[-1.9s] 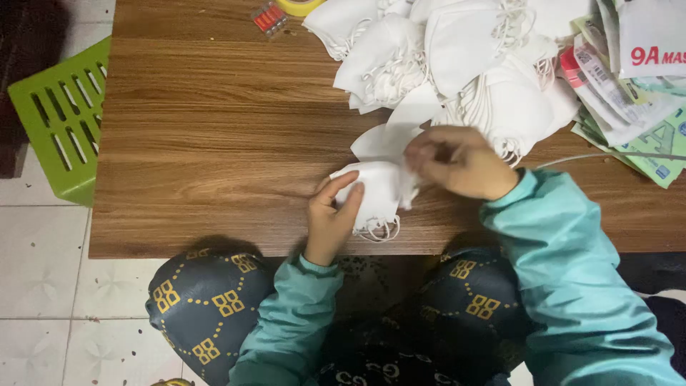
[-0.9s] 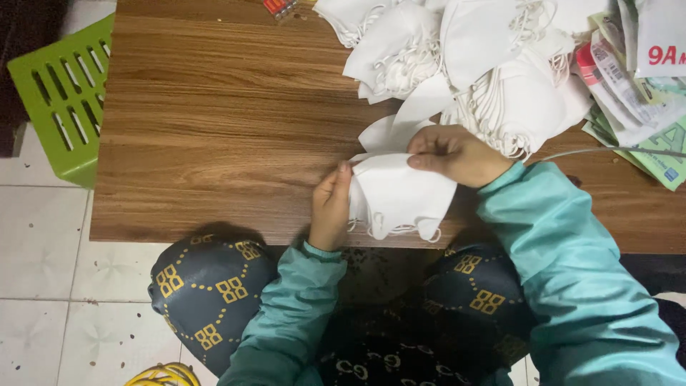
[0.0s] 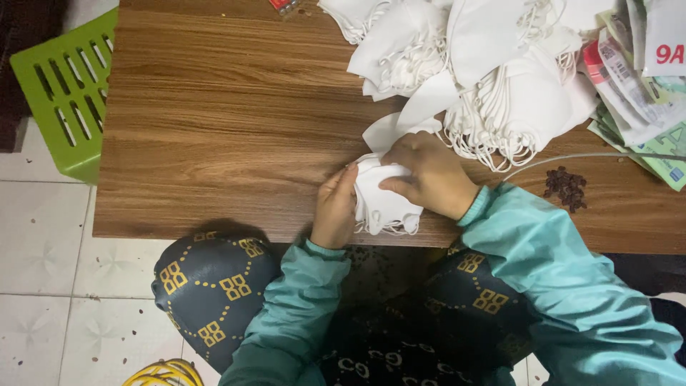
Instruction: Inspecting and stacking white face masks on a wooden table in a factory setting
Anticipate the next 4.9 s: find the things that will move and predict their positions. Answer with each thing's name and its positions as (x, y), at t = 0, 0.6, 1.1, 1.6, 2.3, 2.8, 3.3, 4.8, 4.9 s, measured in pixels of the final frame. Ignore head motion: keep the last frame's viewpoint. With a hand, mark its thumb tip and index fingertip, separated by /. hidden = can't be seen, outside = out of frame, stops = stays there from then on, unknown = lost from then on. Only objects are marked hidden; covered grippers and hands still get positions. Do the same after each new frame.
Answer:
stack of white face masks: (381, 199) (377, 201) (387, 192) (383, 188) (389, 189) (388, 188) (388, 202) stops
white face mask: (386, 193) (403, 193) (391, 186) (387, 182) (391, 182) (391, 181) (390, 195) hidden hidden
white face mask: (428, 100) (428, 100) (426, 111) (443, 93) hidden hidden hidden hidden hidden
white face mask: (386, 133) (386, 133) (386, 133) (386, 133) (386, 133) (386, 133) (386, 133) (380, 182) (382, 185)
left hand: (356, 163)/(368, 164) (359, 165)/(376, 170) (356, 167)/(364, 167) (356, 171)/(359, 166) (360, 166)/(365, 160) (361, 164)/(365, 160) (366, 175)/(370, 167) (360, 175)/(368, 169) (352, 171)/(364, 168)
right hand: (379, 185)/(384, 162) (398, 177)/(396, 169) (433, 109)/(456, 87) (460, 94)/(470, 93) (385, 285)/(368, 270) (468, 318)/(441, 310) (378, 181)/(378, 151) (377, 209)/(367, 165) (391, 183)/(384, 156)

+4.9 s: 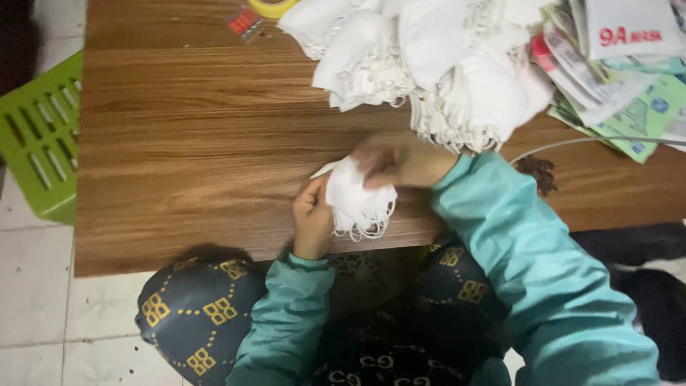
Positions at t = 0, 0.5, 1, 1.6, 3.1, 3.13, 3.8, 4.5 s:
white face mask: (358, 188) (370, 186) (371, 183) (372, 185) (373, 191) (373, 191) (373, 190) hidden
white face mask: hidden hidden hidden hidden (414, 127) (414, 127) (414, 127) (379, 187)
left hand: (327, 177)/(338, 173) (310, 164)/(344, 160) (330, 172)/(337, 170) (336, 173)/(343, 174) (335, 173)/(341, 176) (336, 173)/(342, 176) (337, 173)/(343, 177) (340, 170)/(349, 170)
right hand: (365, 185)/(355, 159) (377, 156)/(379, 149) (389, 144)/(390, 144) (437, 49)/outside (446, 108)/(447, 98) (440, 111)/(442, 100) (428, 121)/(436, 108) (393, 171)/(395, 164)

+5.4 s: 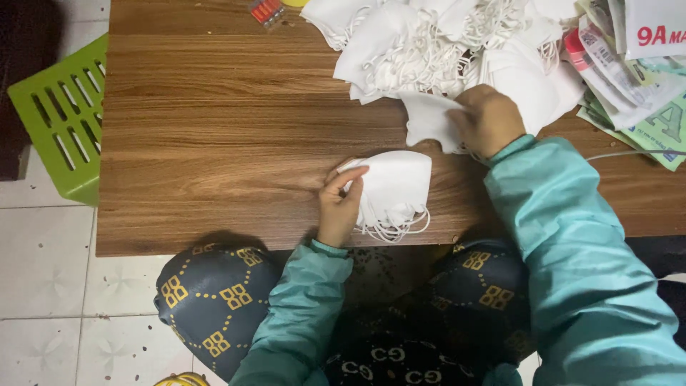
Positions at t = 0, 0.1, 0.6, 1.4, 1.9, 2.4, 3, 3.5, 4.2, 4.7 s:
stack of white face masks: (388, 196) (388, 196) (391, 199) (388, 188) (389, 186) (373, 197) (374, 204) stops
white face mask: (433, 119) (438, 110) (407, 184) (395, 180) (394, 179) hidden hidden hidden hidden hidden
small bunch of white face masks: hidden hidden (517, 93) (509, 87) (499, 102) (434, 174) (404, 182) stops
left hand: (362, 178)/(365, 166) (363, 180)/(367, 170) (370, 175)/(368, 170) (358, 170)/(360, 170) (359, 167)/(360, 167) (344, 166)/(349, 166) (356, 164)/(364, 157) (335, 169)/(341, 164) (354, 165)/(361, 158) (348, 166)/(354, 159)
right hand: (448, 112)/(454, 97) (456, 106)/(461, 95) (420, 170)/(420, 169) (509, 109)/(542, 72) (525, 85)/(531, 70) (447, 135)/(447, 123) (415, 146)/(413, 137) (423, 152)/(421, 139) (410, 157)/(411, 145) (422, 153)/(423, 143)

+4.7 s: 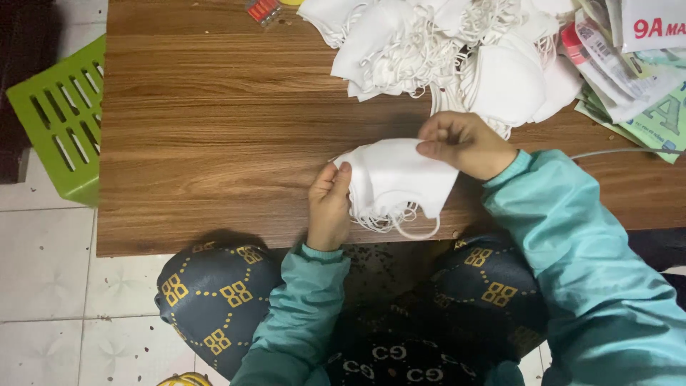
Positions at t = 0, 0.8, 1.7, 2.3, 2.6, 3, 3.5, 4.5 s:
stack of white face masks: (373, 202) (376, 183) (438, 109) (444, 106) stops
small bunch of white face masks: (399, 179) (271, 178) (374, 181) (378, 187) (381, 191) (383, 192) (387, 189) (380, 194)
white face mask: hidden hidden (440, 104) (430, 157) (396, 184) (392, 184) (392, 183) hidden
white face mask: hidden hidden hidden hidden (436, 105) (436, 105) (434, 110) (401, 178)
left hand: (346, 164)/(352, 157) (254, 185)/(298, 148) (346, 164)/(345, 156) (357, 165)/(359, 156) (356, 166)/(358, 153) (363, 171)/(361, 156) (361, 170)/(360, 156) (356, 166)/(358, 155)
right hand: (419, 150)/(421, 140) (394, 151)/(400, 131) (446, 117)/(459, 78) (437, 123)/(430, 117) (397, 155)/(396, 151) (390, 154)/(389, 150) (441, 124)/(451, 88) (403, 158)/(405, 150)

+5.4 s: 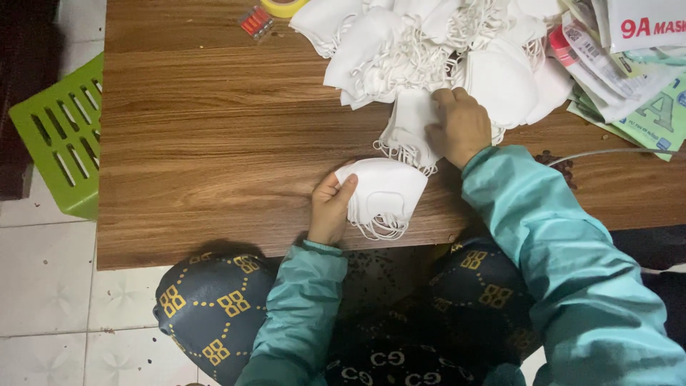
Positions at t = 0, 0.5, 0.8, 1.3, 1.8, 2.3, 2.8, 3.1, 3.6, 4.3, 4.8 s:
white face mask: (420, 117) (409, 163) (389, 187) (385, 187) (386, 187) hidden hidden hidden hidden hidden hidden
white face mask: hidden hidden (421, 116) (421, 116) (418, 124) (403, 178) (391, 193) (389, 192) (393, 190) hidden hidden
white face mask: hidden hidden hidden hidden hidden hidden (425, 117) (425, 117) (417, 122) (395, 185) (390, 189)
left hand: (354, 175)/(354, 165) (354, 174)/(354, 164) (354, 173)/(354, 162) (356, 175)/(353, 164) (357, 176)/(355, 164) (356, 173)/(355, 164) (359, 176)/(358, 166) (364, 181)/(354, 162) (364, 184)/(366, 176) (357, 179)/(361, 173) (356, 179)/(359, 177)
right hand: (433, 128)/(436, 100) (415, 142)/(414, 131) (393, 166)/(394, 159) (421, 127)/(427, 105) (432, 122)/(430, 102) (405, 161)/(405, 158) (391, 182)/(394, 176) (389, 174)/(389, 168) (429, 137)/(431, 109) (402, 166)/(400, 163) (418, 137)/(423, 115)

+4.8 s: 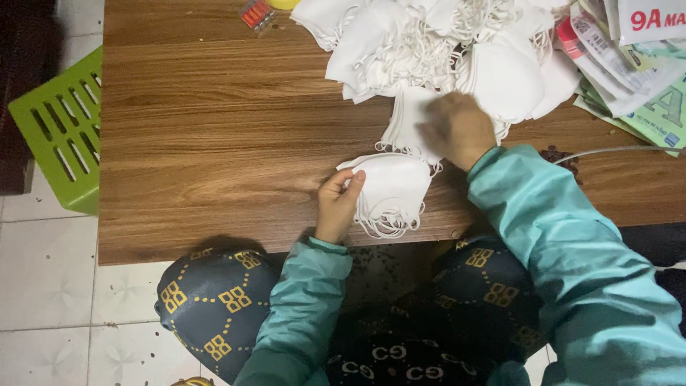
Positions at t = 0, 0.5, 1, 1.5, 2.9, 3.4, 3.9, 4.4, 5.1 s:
white face mask: (418, 117) (420, 121) (421, 165) (395, 189) (392, 186) hidden hidden hidden hidden
white face mask: hidden hidden hidden (425, 112) (440, 133) (403, 187) (398, 190) (390, 189) (397, 182)
left hand: (359, 174)/(361, 173) (356, 171)/(361, 172) (354, 170)/(362, 171) (358, 173)/(364, 171) (358, 173)/(362, 171) (354, 171)/(362, 169) (356, 171)/(363, 170) (355, 170)/(362, 168) (343, 170)/(348, 164)
right hand: (422, 132)/(426, 110) (441, 121)/(441, 101) (422, 139)/(424, 129) (393, 167)/(394, 160) (444, 104)/(448, 91) (400, 158)/(398, 149) (389, 169)/(389, 150) (376, 172)/(372, 156) (393, 171)/(389, 162)

